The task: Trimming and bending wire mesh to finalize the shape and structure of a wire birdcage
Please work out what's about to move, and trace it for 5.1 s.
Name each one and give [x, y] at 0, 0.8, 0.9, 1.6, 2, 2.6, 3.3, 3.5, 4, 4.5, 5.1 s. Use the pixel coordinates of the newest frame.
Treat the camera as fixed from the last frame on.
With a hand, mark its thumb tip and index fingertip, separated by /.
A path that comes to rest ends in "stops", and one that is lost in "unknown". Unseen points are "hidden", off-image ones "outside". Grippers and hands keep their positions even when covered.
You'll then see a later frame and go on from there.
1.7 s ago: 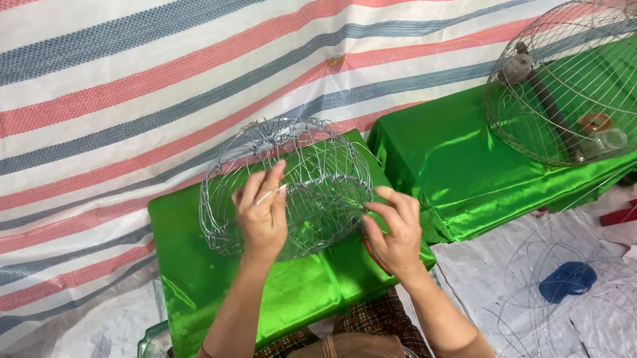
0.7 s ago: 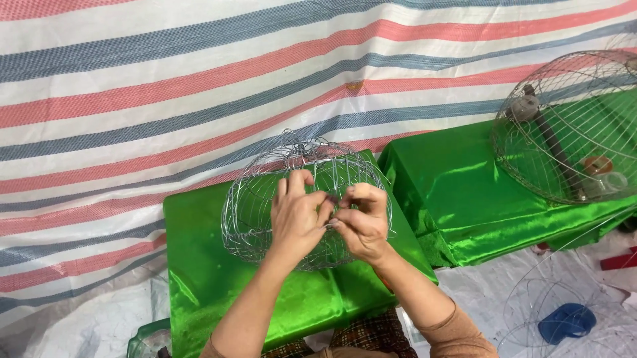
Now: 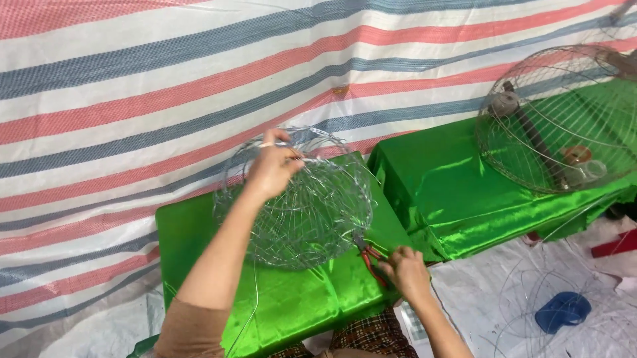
silver wire birdcage with hook: [294, 197] [278, 176] [278, 179] [275, 204] [277, 203] [277, 204] [282, 206] [280, 203] [283, 195] [278, 190] [276, 194]
red-handled pliers: [370, 257] [394, 260] [401, 267] [346, 296] [350, 293] [354, 287] [356, 282] [355, 279] [360, 270] [353, 258] [351, 276]
left hand: [304, 164]/[300, 159] [303, 202]/[300, 199] [306, 212]/[304, 207] [303, 267]/[304, 260] [305, 267]/[305, 260] [306, 269]/[306, 265] [314, 271]/[314, 267] [312, 264]/[311, 256] [312, 252]/[309, 249] [315, 242]/[304, 224] [308, 247]/[296, 232]
right hand: [379, 265]/[389, 261] [406, 263]/[395, 257] [404, 272]/[390, 265] [360, 323]/[338, 318] [369, 321]/[346, 315] [371, 301]/[355, 309] [386, 301]/[377, 307] [383, 299]/[372, 306] [384, 290]/[387, 289] [369, 266]/[373, 261] [362, 303]/[355, 303]

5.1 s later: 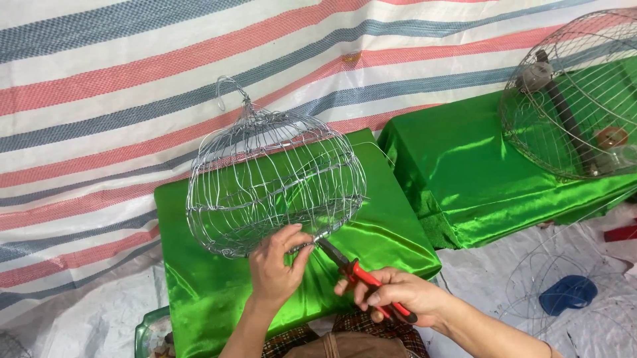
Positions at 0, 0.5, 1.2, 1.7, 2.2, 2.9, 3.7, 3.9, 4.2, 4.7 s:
silver wire birdcage with hook: [276, 182] [269, 187] [267, 189] [268, 190] [270, 189] [281, 177] [266, 172] [262, 172] [265, 175] [269, 173]
red-handled pliers: [356, 271] [350, 284] [348, 286] [345, 283] [344, 284] [340, 271] [340, 260] [341, 256] [346, 258] [354, 261]
left hand: [311, 240]/[297, 225] [303, 251]/[288, 238] [296, 247]/[279, 245] [296, 248]/[278, 244] [301, 246]/[291, 235] [307, 225]/[298, 208] [268, 215]/[264, 206] [268, 211]/[260, 203] [271, 212]/[269, 202] [288, 215]/[286, 197]
right hand: [369, 304]/[360, 305] [365, 306]/[357, 317] [367, 309]/[357, 319] [360, 298]/[353, 309] [351, 315]/[330, 313] [340, 311]/[339, 305] [345, 277]/[346, 266] [341, 275]/[352, 268] [314, 231]/[313, 216] [309, 216]/[318, 221]

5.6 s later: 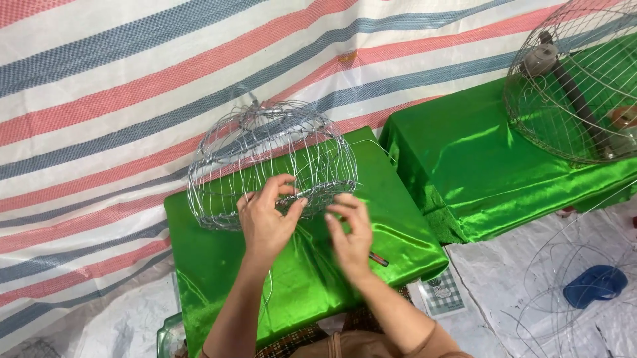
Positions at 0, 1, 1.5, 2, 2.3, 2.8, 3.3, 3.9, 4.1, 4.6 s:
silver wire birdcage with hook: [272, 165] [280, 165] [276, 165] [277, 164] [275, 164] [277, 161] [279, 159] [279, 162] [283, 160] [283, 158]
left hand: [304, 202]/[294, 181] [319, 186]/[321, 173] [317, 182]/[316, 170] [322, 190]/[323, 169] [321, 193]/[322, 171] [324, 192]/[323, 171] [321, 193]/[328, 167] [320, 191]/[326, 165] stops
right hand: [328, 215]/[327, 207] [317, 217]/[325, 211] [326, 207]/[331, 208] [331, 193]/[335, 198] [321, 209]/[337, 188] [320, 191]/[334, 174] [325, 191]/[334, 180] [322, 212]/[327, 192] [316, 215]/[329, 187] [321, 200]/[325, 193]

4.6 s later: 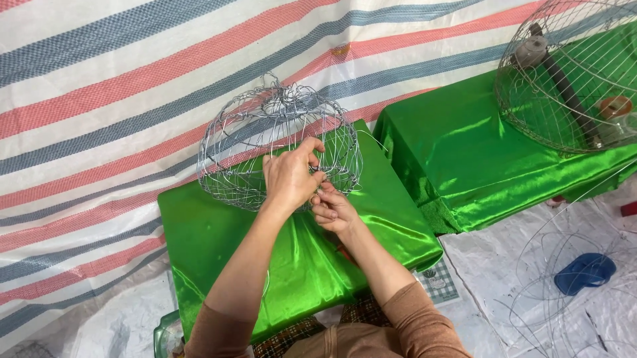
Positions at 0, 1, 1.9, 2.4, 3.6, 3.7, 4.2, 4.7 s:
left hand: [318, 177]/[323, 151] [320, 174]/[325, 151] [321, 179]/[335, 153] [316, 183]/[331, 158] [310, 187]/[327, 155] [310, 187]/[328, 156] [305, 177]/[324, 153] [304, 179]/[320, 147]
right hand: [318, 191]/[322, 184] [317, 179]/[310, 192] [310, 182]/[314, 189] [304, 189]/[308, 190] [319, 189]/[311, 186] [318, 189]/[310, 187] [321, 190]/[322, 187] [319, 186]/[314, 180]

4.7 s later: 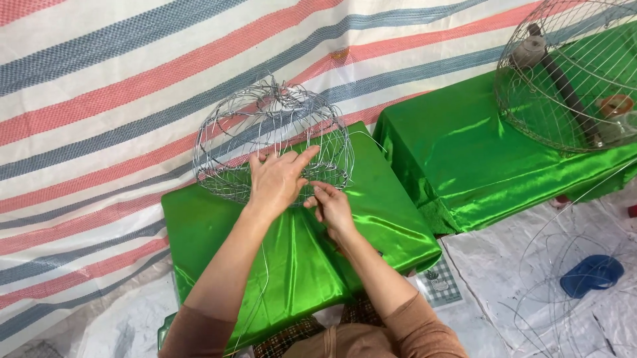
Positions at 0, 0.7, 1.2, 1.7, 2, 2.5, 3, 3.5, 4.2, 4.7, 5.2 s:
left hand: [301, 181]/[316, 149] [301, 181]/[315, 149] [300, 173]/[322, 153] [299, 180]/[324, 153] [295, 173]/[320, 145] [300, 182]/[315, 144] [303, 180]/[319, 147] [304, 180]/[318, 144] [308, 181]/[321, 145] [306, 170]/[312, 145] [315, 200]/[317, 168]
right hand: [317, 187]/[312, 182] [317, 184]/[317, 182] [313, 188]/[319, 192] [311, 190]/[318, 194] [310, 186]/[317, 192] [329, 189]/[324, 189] [313, 186]/[313, 186] [313, 185]/[310, 184] [313, 190]/[306, 183] [327, 229]/[330, 204] [333, 215]/[329, 201]

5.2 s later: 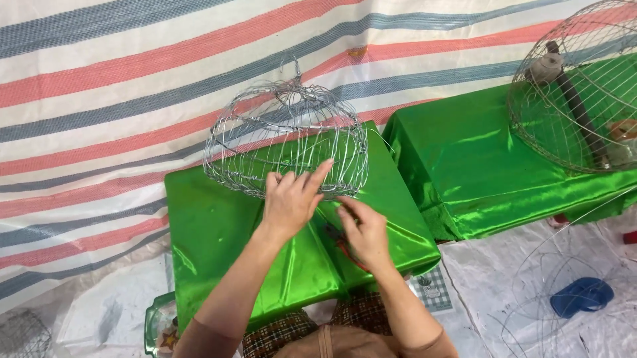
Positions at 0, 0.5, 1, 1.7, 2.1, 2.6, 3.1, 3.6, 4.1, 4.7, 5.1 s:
red-handled pliers: [342, 243] [344, 241] [345, 238] [365, 239] [361, 192] [344, 179] [338, 178] [345, 160] [360, 159] [372, 173] [381, 215]
left hand: [323, 194]/[330, 161] [325, 192]/[322, 157] [316, 185]/[310, 171] [312, 181]/[314, 162] [311, 182]/[315, 163] [310, 186]/[315, 164] [312, 188]/[318, 172] [313, 173]/[321, 151] [324, 178]/[336, 156] [325, 170]/[333, 149] [318, 158]/[321, 143]
right hand: [340, 210]/[337, 196] [352, 250]/[360, 245] [353, 253]/[358, 249] [374, 283]/[377, 266] [378, 230]/[381, 212] [375, 204]/[375, 195] [378, 198]/[371, 194] [376, 181]/[376, 176] [390, 182]/[398, 175] [392, 204]/[402, 203] [386, 244]/[389, 241]

